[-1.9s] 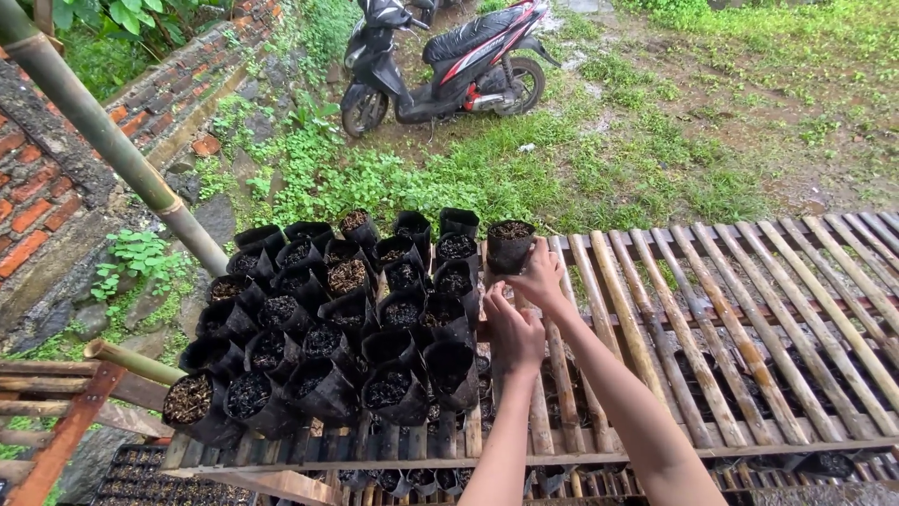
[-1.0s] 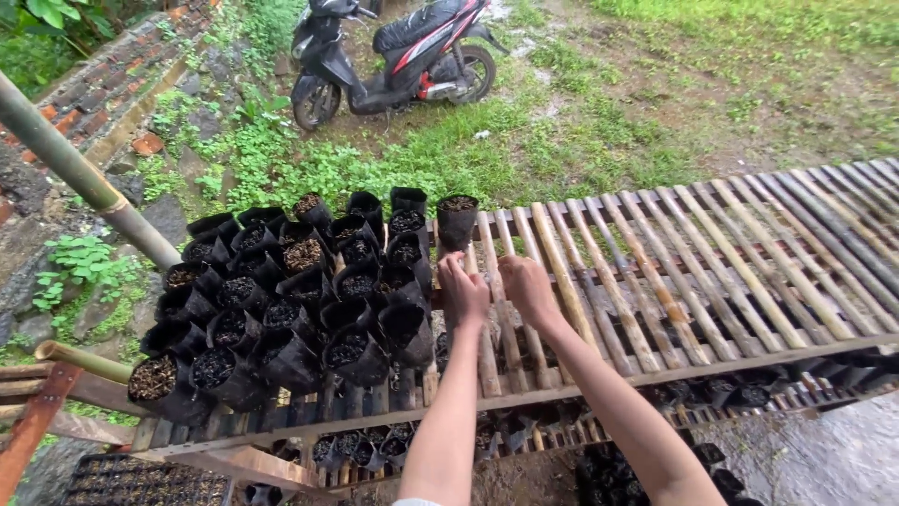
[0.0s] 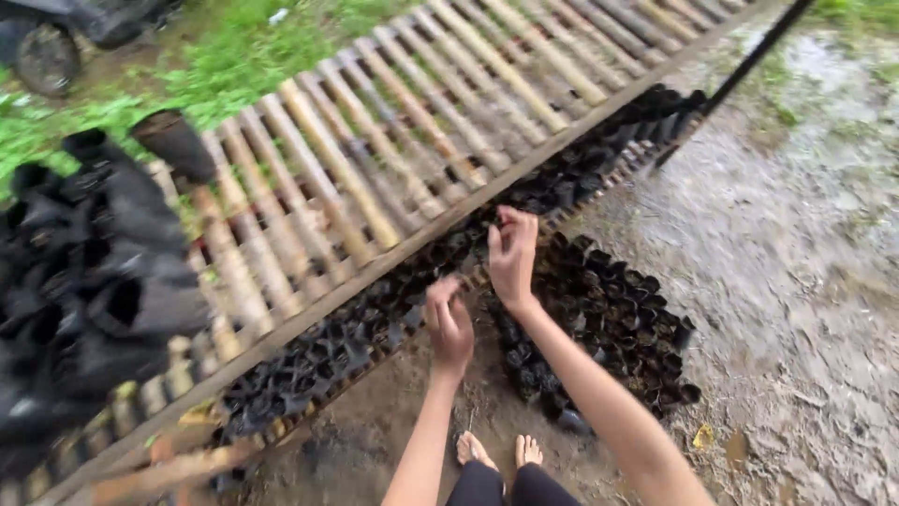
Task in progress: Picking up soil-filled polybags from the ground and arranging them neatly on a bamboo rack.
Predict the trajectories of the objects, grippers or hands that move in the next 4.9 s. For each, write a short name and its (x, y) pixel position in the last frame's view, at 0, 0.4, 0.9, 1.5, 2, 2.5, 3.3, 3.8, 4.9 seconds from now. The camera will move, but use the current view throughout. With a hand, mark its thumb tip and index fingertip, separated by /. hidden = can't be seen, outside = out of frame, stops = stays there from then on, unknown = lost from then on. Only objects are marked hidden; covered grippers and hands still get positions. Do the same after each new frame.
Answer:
black polybag with dark soil: hidden hidden hidden hidden (503, 332) (525, 324) (337, 224) (257, 222) (235, 165)
left hand: (453, 298)/(459, 282) (499, 346)/(497, 333) (495, 326)/(491, 324) (496, 308)/(495, 310) (489, 320)/(490, 323) (515, 326)/(522, 341) (317, 257)/(334, 260) (251, 256)/(258, 258) (238, 236)/(205, 220)
right hand: (494, 230)/(498, 210) (536, 295)/(539, 293) (517, 318)/(517, 316) (509, 318)/(510, 316) (511, 334)/(515, 331) (515, 336)/(537, 310) (342, 297)/(353, 251) (267, 257)/(264, 216) (241, 205)/(239, 158)

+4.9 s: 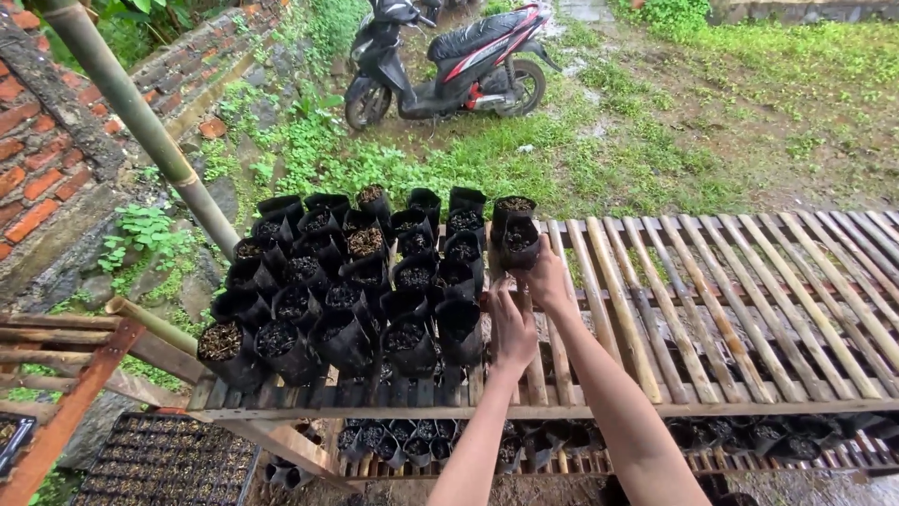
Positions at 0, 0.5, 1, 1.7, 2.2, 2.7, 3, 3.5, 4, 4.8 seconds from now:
left hand: (527, 298)/(511, 275) (525, 310)/(512, 276) (523, 309)/(513, 276) (528, 305)/(518, 279) (528, 303)/(516, 279) (521, 309)/(515, 280) (522, 312)/(517, 280) (529, 309)/(522, 279) (542, 335)/(540, 316) (541, 342)/(544, 330)
right hand: (510, 272)/(532, 242) (510, 269)/(532, 240) (514, 274)/(536, 236) (513, 264)/(538, 244) (511, 249)/(533, 250) (566, 285)/(565, 257) (560, 310)/(565, 277) (564, 309)/(570, 295) (554, 308)/(558, 303) (547, 335)/(548, 327)

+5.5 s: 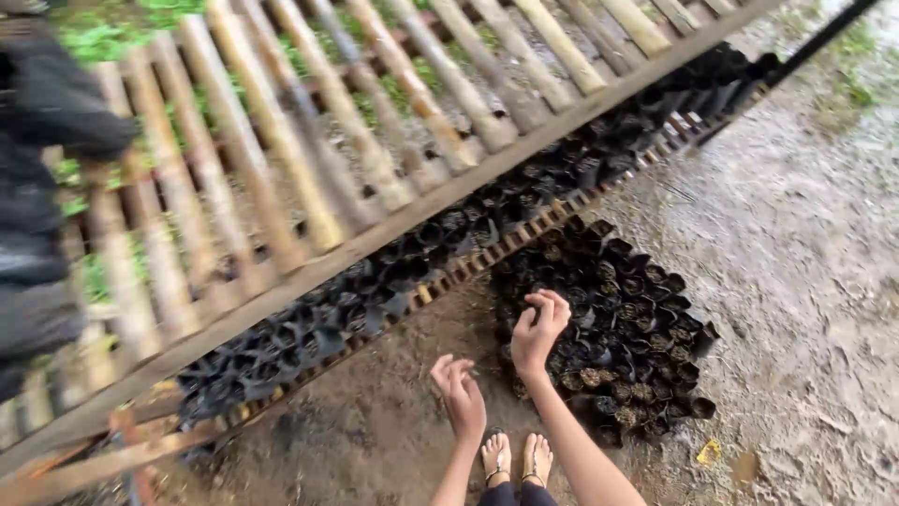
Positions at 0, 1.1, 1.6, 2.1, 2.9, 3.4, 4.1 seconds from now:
black polybag with dark soil: hidden (501, 302) (490, 291) (527, 298) (210, 181) (7, 160) (57, 141)
left hand: (463, 376)/(470, 364) (498, 304)/(492, 311) (483, 294)/(484, 297) (515, 291)/(518, 302) (117, 191)/(174, 218) outside (139, 219)/(46, 188)
right hand: (535, 312)/(528, 300) (520, 325)/(521, 316) (521, 322)/(522, 315) (513, 319)/(519, 309) (214, 262)/(225, 187) (73, 220)/(67, 163) (91, 197)/(101, 139)

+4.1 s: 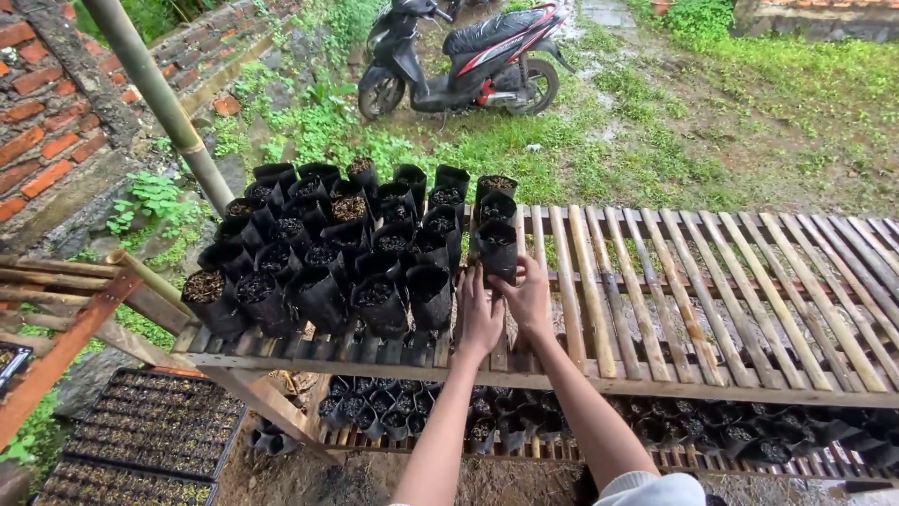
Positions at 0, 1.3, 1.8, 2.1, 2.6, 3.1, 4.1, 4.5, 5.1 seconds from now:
left hand: (501, 301)/(480, 265) (493, 302)/(481, 271) (490, 305)/(478, 275) (491, 304)/(477, 273) (493, 296)/(478, 268) (511, 326)/(511, 312) outside outside (603, 456)/(603, 452)
right hand: (488, 278)/(511, 257) (493, 274)/(507, 264) (489, 270)/(503, 260) (492, 270)/(503, 260) (512, 274)/(518, 269) (605, 379)/(606, 370) outside outside (617, 492)/(620, 489)

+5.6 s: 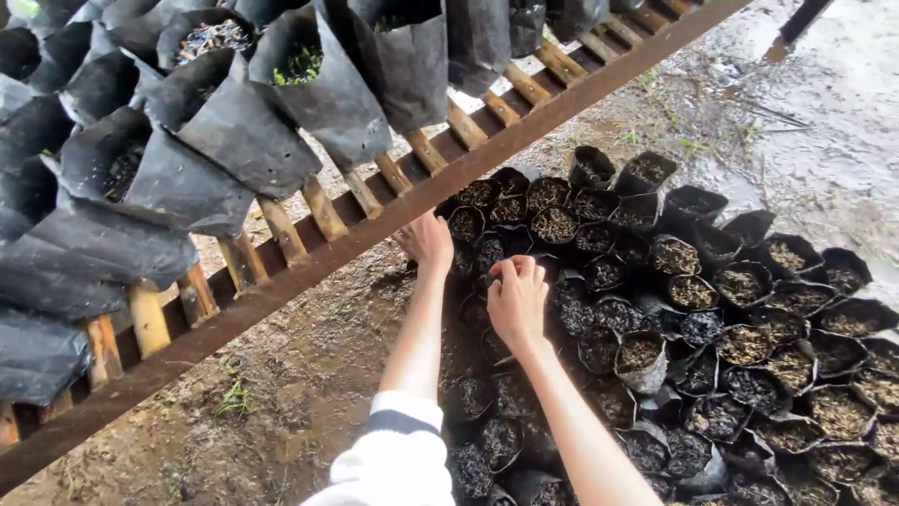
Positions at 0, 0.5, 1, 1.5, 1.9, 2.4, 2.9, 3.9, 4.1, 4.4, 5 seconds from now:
black polybag with brown soil: (435, 218) (439, 219) (444, 220) (497, 284) (522, 271) hidden hidden hidden hidden hidden hidden
left hand: (438, 216)/(433, 210) (443, 196)/(430, 191) (459, 216)/(453, 214) (497, 272)/(489, 273) (531, 252)/(522, 251) unknown
right hand: (497, 286)/(496, 278) (511, 288)/(502, 284) (497, 291)/(510, 249) (492, 318)/(506, 266) (500, 327)/(512, 260) unknown

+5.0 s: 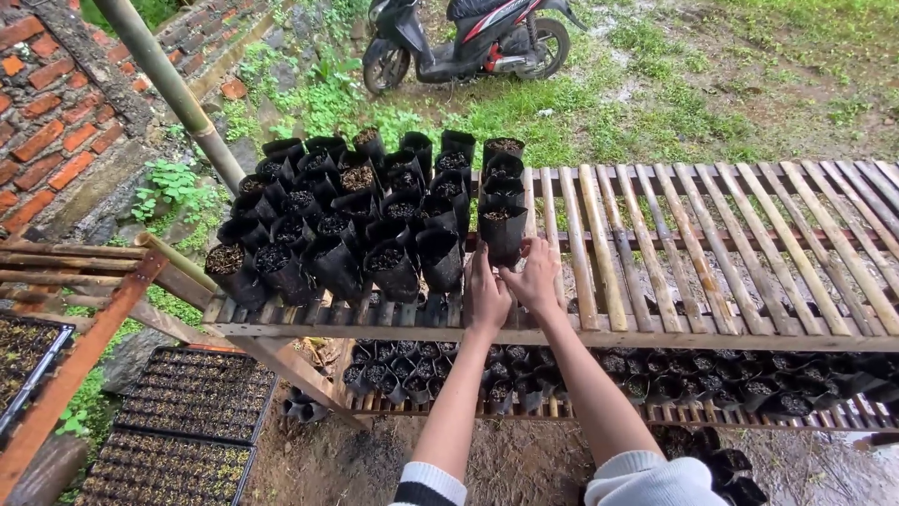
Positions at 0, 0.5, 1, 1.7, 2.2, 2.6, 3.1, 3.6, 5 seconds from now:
left hand: (497, 281)/(488, 244) (495, 278)/(488, 242) (496, 278)/(488, 240) (494, 280)/(493, 267) (496, 281)/(492, 271) (495, 284)/(492, 277) (498, 285)/(494, 279) (497, 284)/(493, 279) (504, 290)/(509, 294)
right hand: (501, 270)/(522, 245) (504, 268)/(519, 243) (503, 267)/(520, 243) (513, 273)/(522, 244) (513, 273)/(521, 243) (512, 272)/(521, 243) (514, 271)/(521, 245) (517, 267)/(524, 239) (618, 378)/(639, 373)

